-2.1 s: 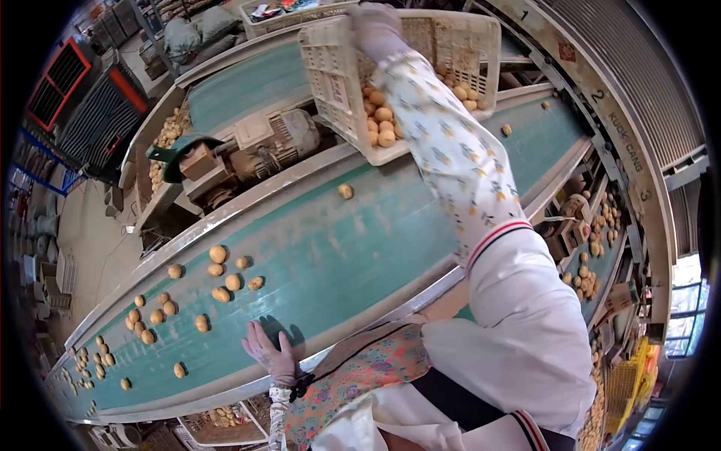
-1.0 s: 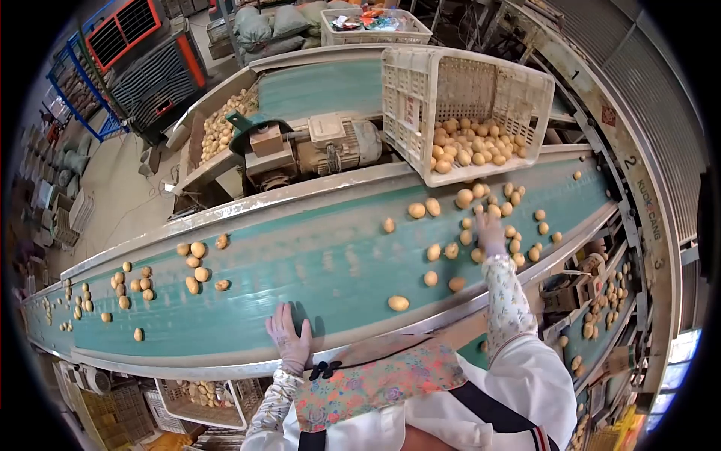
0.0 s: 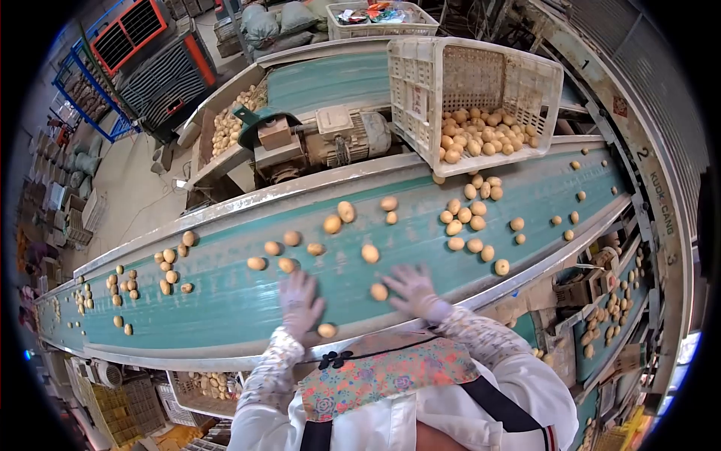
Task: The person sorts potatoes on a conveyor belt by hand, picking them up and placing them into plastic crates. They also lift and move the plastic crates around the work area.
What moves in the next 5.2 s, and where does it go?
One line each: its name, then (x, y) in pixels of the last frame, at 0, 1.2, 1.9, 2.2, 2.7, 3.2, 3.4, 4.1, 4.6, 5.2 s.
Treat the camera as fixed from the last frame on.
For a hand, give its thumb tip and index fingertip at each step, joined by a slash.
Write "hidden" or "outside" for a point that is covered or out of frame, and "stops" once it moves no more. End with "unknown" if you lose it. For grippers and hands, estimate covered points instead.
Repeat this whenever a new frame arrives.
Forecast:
round yellow potato: hidden (404, 285) (375, 315) (375, 315) (306, 312) hidden hidden hidden hidden hidden
left hand: (322, 301)/(313, 278) (371, 312)/(368, 287) (325, 298)/(313, 279) (336, 266)/(319, 245) (321, 311)/(308, 287) (326, 314)/(315, 298) (317, 309)/(306, 294) (368, 307)/(363, 291) (331, 307)/(317, 291) (339, 285)/(331, 270)
right hand: (396, 299)/(391, 275) (405, 295)/(410, 266) (425, 249)/(434, 228) (406, 298)/(406, 276) (448, 258)/(457, 243) (356, 214)/(353, 203) (364, 249)/(361, 246) (442, 235)/(443, 224) (405, 253)/(402, 244) (378, 216)/(389, 193)

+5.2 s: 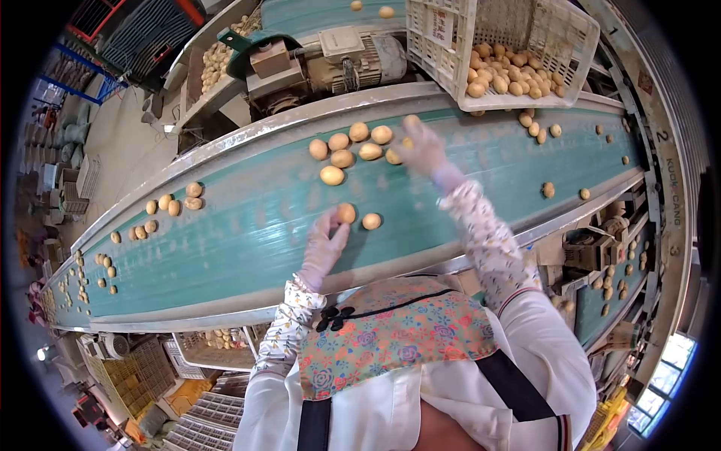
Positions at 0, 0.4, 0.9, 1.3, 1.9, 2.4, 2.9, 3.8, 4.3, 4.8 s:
white plastic crate of potatoes: (501, 47) (501, 47) (501, 47) (501, 47) (501, 47) (501, 47) (492, 48) (503, 60) stops
left hand: (347, 227)/(337, 208) (357, 185)/(343, 157) (309, 208)/(292, 186) (391, 222)/(391, 193) (377, 258)/(368, 228) (285, 281)/(257, 268) (298, 301)/(269, 291) (301, 274)/(281, 260) (301, 259)/(283, 243) (329, 231)/(313, 203)
right hand: (392, 146)/(406, 120) (448, 196)/(459, 175) (454, 155)/(465, 139) (435, 197)/(437, 180) (413, 155)/(423, 127) (428, 235)/(438, 206) outside (520, 63)/(535, 46) (506, 136)/(523, 126) (430, 224)/(441, 204)

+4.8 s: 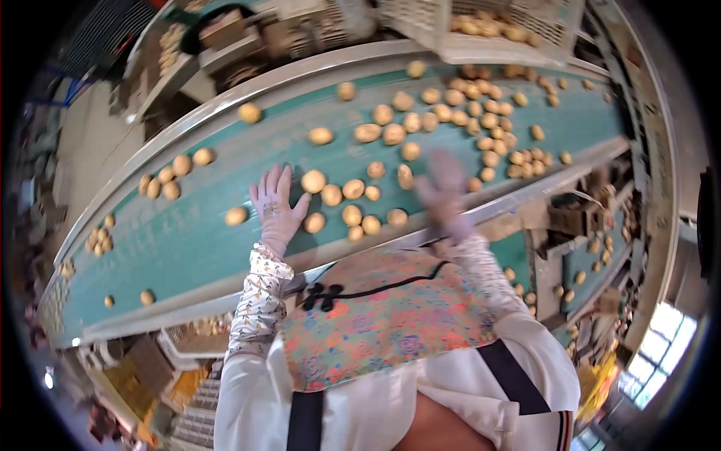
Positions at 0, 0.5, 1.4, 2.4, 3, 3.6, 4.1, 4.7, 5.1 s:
blemished brown potato: (397, 218) (397, 218) (339, 229) (540, 202) (525, 238) hidden hidden hidden hidden
left hand: (307, 197)/(288, 168) (297, 202)/(286, 183) (336, 238)/(327, 213) (337, 198)/(326, 170) (415, 208)/(399, 176) (375, 219)/(360, 210) (370, 195)/(354, 171) (352, 211)/(354, 185) (270, 182)/(247, 171)
right hand: (417, 183)/(429, 160) (378, 196)/(382, 163) (393, 110)/(388, 92) (537, 197)/(519, 177) (503, 223)/(491, 218) (491, 195)/(499, 188) (388, 163)/(396, 133) (412, 188)/(421, 157) (418, 177)/(430, 154)

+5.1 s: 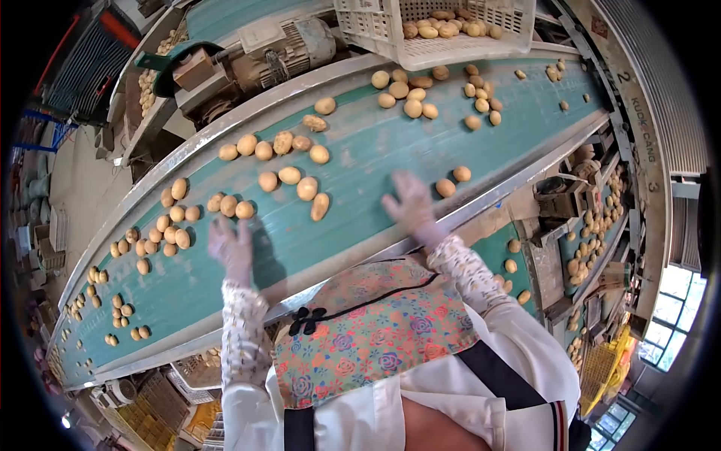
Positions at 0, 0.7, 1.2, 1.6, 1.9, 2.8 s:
oblong yellow potato: (429, 110) (429, 110) (329, 145) (352, 189) (392, 185) hidden
round tan potato: hidden hidden (240, 259) (249, 223) (403, 212) hidden
left hand: (246, 222)/(225, 213) (289, 222)/(271, 197) (239, 260)/(214, 247) (257, 230)/(242, 211) (382, 243)/(382, 209) (258, 255)/(233, 239)
right hand: (386, 199)/(395, 174) (383, 212)/(386, 195) (337, 148)/(336, 126) (345, 175)/(336, 166) (408, 192)/(394, 175) (330, 222)/(315, 209)

